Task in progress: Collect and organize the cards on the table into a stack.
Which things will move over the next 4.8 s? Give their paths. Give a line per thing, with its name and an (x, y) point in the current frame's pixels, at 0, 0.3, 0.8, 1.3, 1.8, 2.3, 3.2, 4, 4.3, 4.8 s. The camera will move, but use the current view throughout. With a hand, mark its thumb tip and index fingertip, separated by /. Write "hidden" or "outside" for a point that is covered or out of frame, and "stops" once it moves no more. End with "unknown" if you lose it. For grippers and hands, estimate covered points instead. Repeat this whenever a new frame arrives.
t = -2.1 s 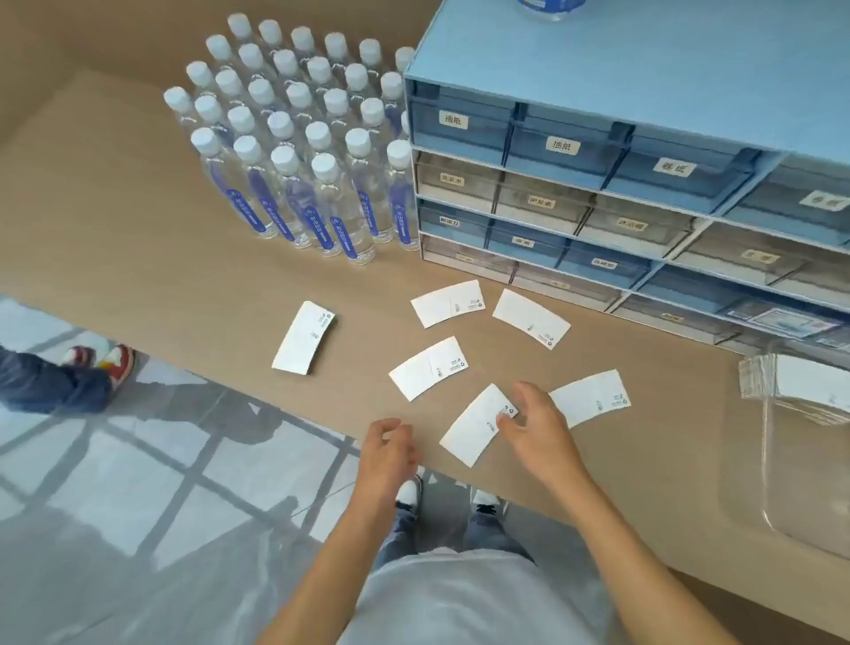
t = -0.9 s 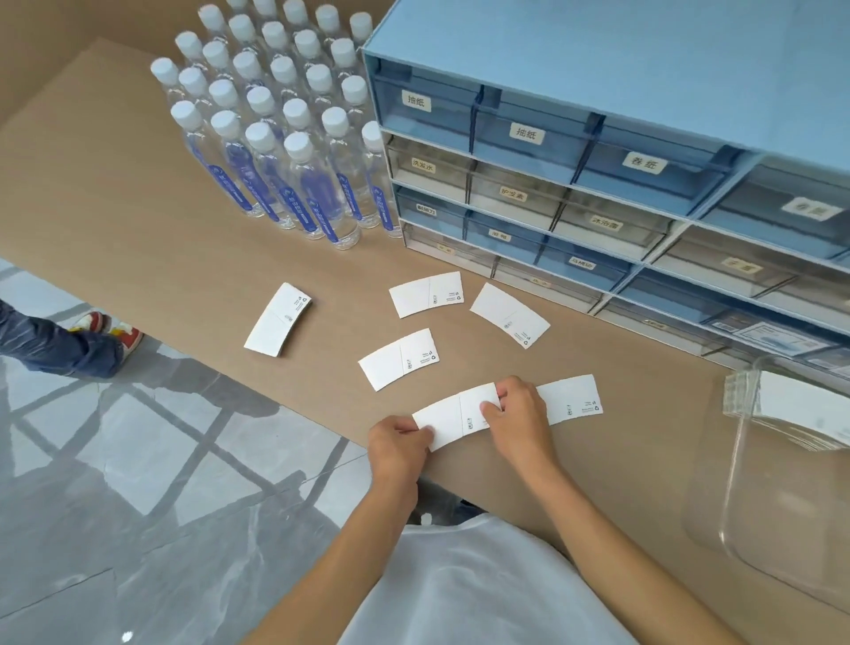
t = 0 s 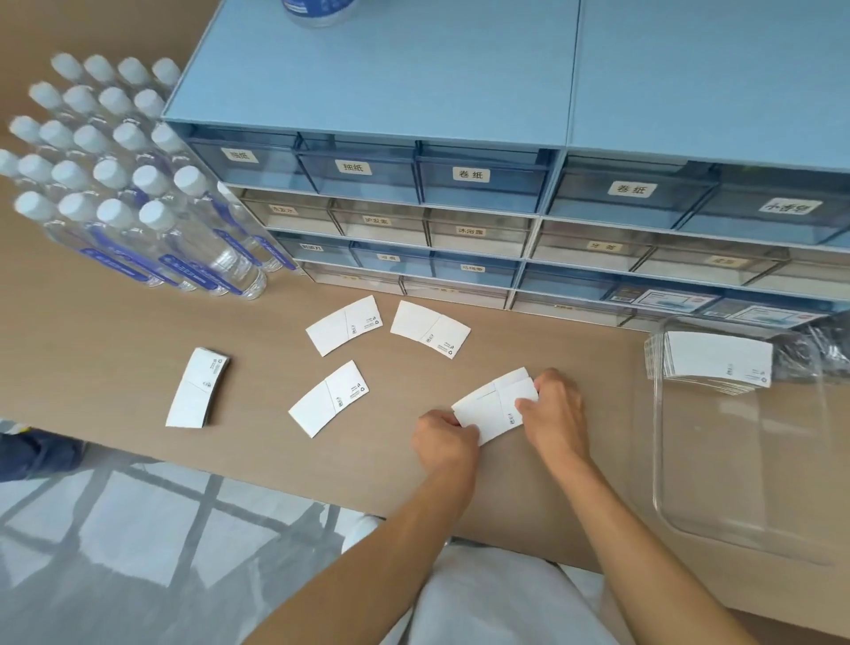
white curved card: (497, 410) (492, 403) (380, 397) (315, 389) (313, 389) (368, 378) (427, 337) (374, 353) (337, 329) (334, 324)
white curved card: (328, 398) (328, 398) (328, 398) (328, 398) (328, 398) (372, 402) hidden hidden hidden hidden
white curved card: (344, 324) (344, 324) (344, 324) (344, 324) (344, 324) (344, 324) (344, 324) (344, 324) (331, 306) (329, 303)
left hand: (471, 433)/(465, 424) (470, 427)/(463, 422) (365, 418)/(355, 425) (295, 409)/(293, 414) (291, 408)/(281, 412) (339, 389)/(337, 392) (388, 328)/(391, 325) (348, 366)/(339, 368) (313, 341)/(310, 346) (306, 337)/(304, 339)
right hand: (530, 401)/(538, 392) (525, 398)/(531, 384) (411, 382)/(415, 375) (339, 371)/(353, 358) (337, 372)/(348, 358) (392, 374)/(395, 373) (448, 352)/(453, 360) (401, 352)/(400, 354) (358, 320)/(359, 329) (359, 315)/(358, 321)

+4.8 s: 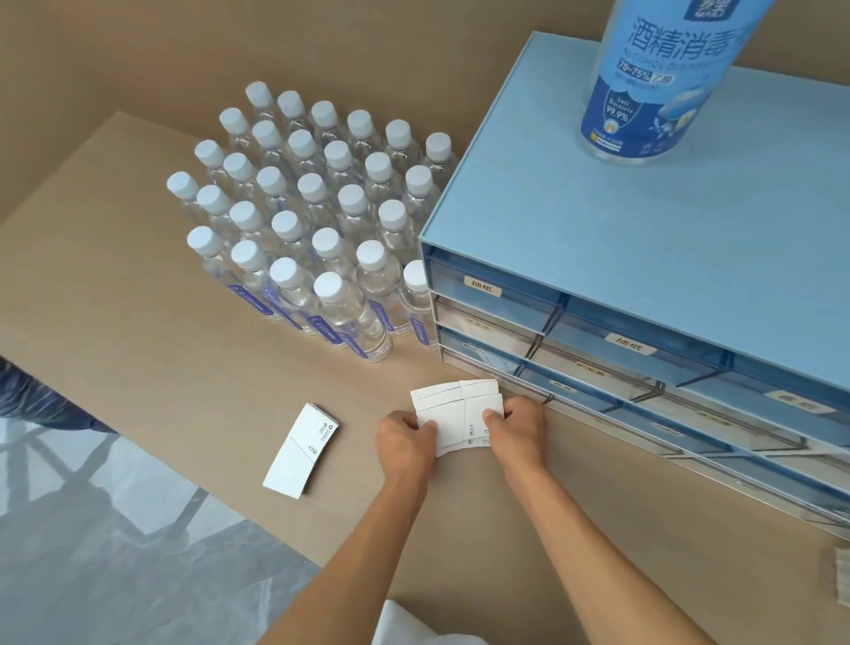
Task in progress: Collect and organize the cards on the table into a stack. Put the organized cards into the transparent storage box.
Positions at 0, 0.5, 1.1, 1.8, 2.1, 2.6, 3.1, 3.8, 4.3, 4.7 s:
white curved card: (461, 422) (481, 463) (584, 582) (598, 574) (595, 567) (588, 564) (595, 562) (587, 560) (432, 549) (312, 515)
left hand: (426, 425)/(425, 430) (449, 468)/(436, 465) (558, 586)/(571, 553) (566, 571)/(570, 557) (567, 572)/(567, 540) (578, 579)/(571, 520) (570, 550)/(582, 539) (552, 567)/(571, 543) (414, 558)/(398, 540) (297, 535)/(277, 547)
right hand: (489, 417)/(490, 428) (511, 461)/(513, 453) (613, 607)/(608, 570) (622, 600)/(629, 582) (613, 593)/(624, 563) (630, 573)/(624, 543) (635, 567)/(610, 563) (629, 562)/(607, 558) (457, 510)/(455, 510) (327, 505)/(332, 486)

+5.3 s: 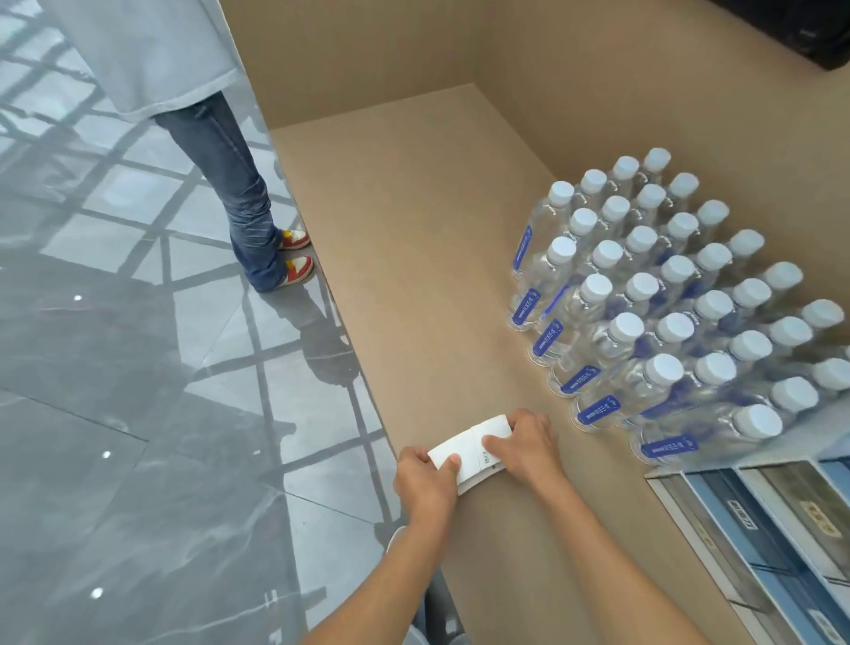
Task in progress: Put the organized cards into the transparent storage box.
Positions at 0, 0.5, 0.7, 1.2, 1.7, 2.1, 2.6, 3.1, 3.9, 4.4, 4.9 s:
white curved card: (470, 448) (473, 449) (490, 455) outside outside outside outside outside outside outside outside
small stack of white cards: (478, 472) (480, 471) (498, 482) hidden hidden hidden hidden hidden hidden hidden hidden
left hand: (451, 454)/(433, 458) (455, 451)/(441, 457) (477, 466)/(471, 465) outside/(652, 642) outside outside outside outside outside outside outside
right hand: (488, 438)/(503, 432) (484, 442)/(499, 438) (503, 450)/(507, 452) outside outside outside outside outside outside outside outside

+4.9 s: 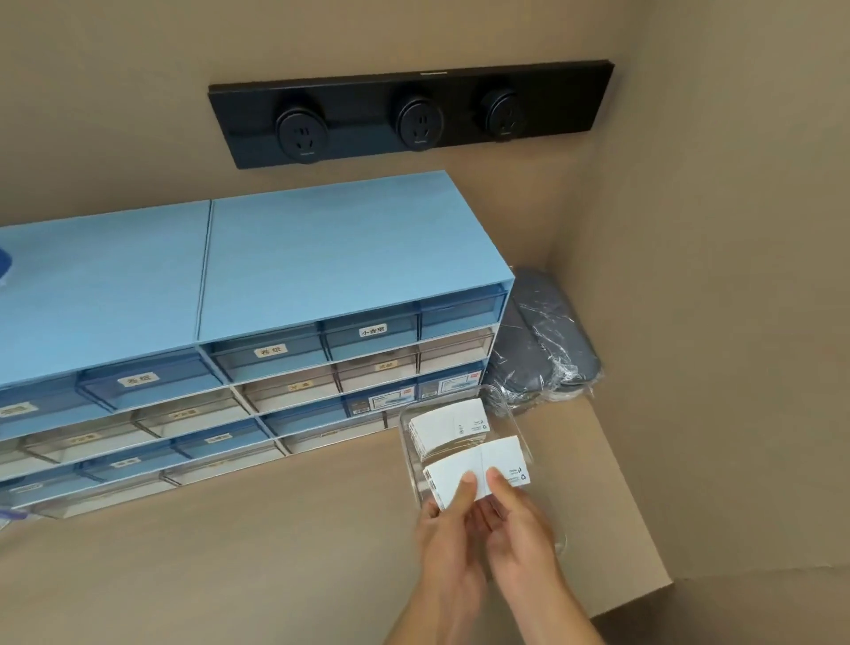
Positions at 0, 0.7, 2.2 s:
white curved card: (477, 471) (465, 459) (462, 461)
left hand: (487, 486)/(480, 480) (468, 467)/(473, 479) (456, 463)/(473, 477)
right hand: (481, 475)/(480, 476) (465, 463)/(474, 474) (465, 469)/(461, 488)

